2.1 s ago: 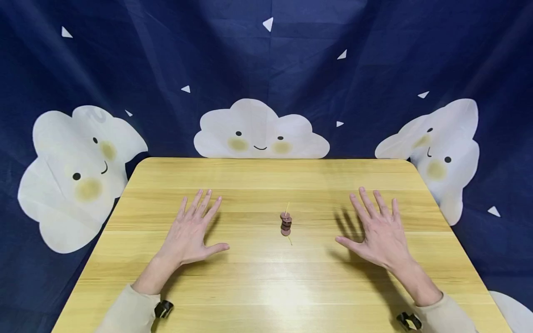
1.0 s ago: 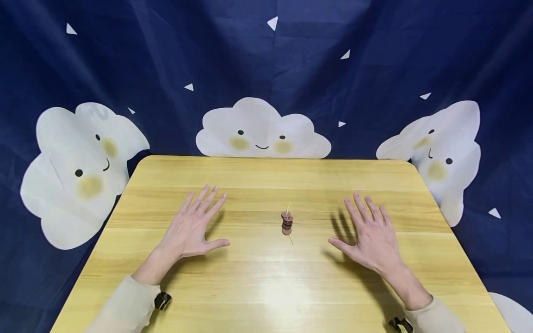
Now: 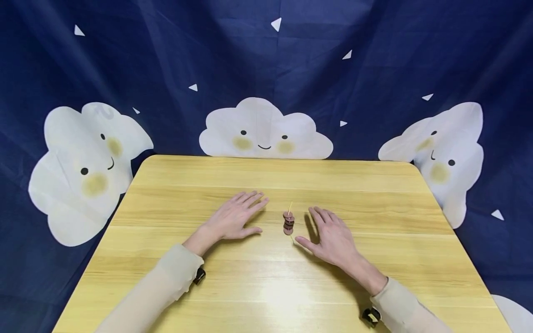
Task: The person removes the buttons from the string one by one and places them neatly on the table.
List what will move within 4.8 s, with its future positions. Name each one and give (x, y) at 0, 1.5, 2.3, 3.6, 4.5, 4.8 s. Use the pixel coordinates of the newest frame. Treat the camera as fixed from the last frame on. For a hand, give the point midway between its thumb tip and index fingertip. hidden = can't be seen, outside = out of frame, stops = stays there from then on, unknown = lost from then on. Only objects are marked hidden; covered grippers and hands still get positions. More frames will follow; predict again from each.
left hand: (264, 216) (286, 216) (285, 218) (274, 222) (266, 230) (265, 231)
right hand: (303, 224) (289, 229) (293, 228) (289, 226) (282, 227) (280, 228)

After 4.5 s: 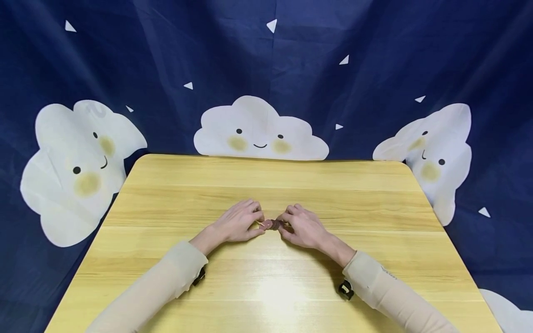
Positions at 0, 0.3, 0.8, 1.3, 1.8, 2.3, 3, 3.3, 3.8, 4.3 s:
round pinkish-brown button: (267, 224) (266, 226) (266, 225) (266, 225) (266, 226) (265, 225) (263, 226) (262, 226) (258, 226) (256, 226)
right hand: (277, 226) (276, 227) (271, 227) (266, 228) stops

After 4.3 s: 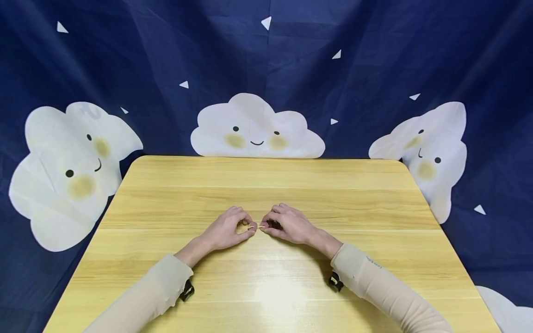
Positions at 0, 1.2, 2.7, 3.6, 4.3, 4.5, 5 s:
round pinkish-brown button: (252, 227) (246, 225) (237, 216) (236, 201) (237, 196) stops
left hand: (251, 230) (245, 228) (236, 221) (233, 203) (234, 198) stops

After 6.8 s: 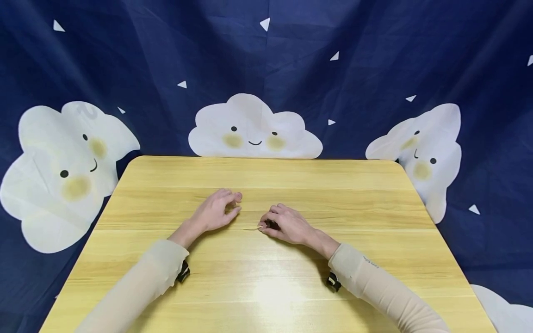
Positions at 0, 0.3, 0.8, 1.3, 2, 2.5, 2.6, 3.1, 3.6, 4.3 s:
left hand: (238, 206) (239, 215) (247, 226) (253, 230) (254, 231) (254, 232) (254, 231) (258, 229) stops

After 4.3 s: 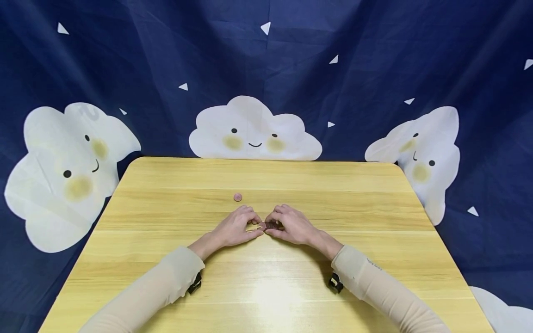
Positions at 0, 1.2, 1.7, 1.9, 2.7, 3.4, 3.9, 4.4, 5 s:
round pinkish-brown button: (261, 227) (256, 224) (251, 223) (250, 223) (245, 224) (242, 223) (241, 223) stops
left hand: (260, 230) (255, 227) (250, 227) (248, 227) (244, 227) (242, 225) (241, 226) stops

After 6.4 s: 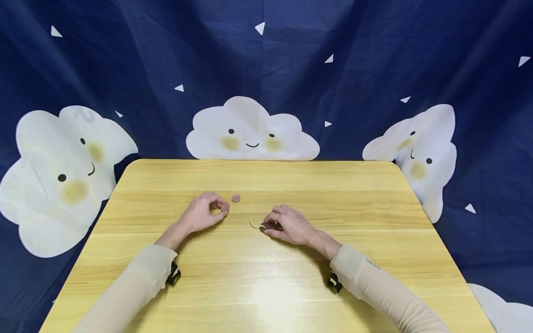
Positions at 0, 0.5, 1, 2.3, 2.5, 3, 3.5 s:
left hand: (224, 211) (223, 205) (223, 201) (225, 200) (225, 200) (225, 200) (218, 203)

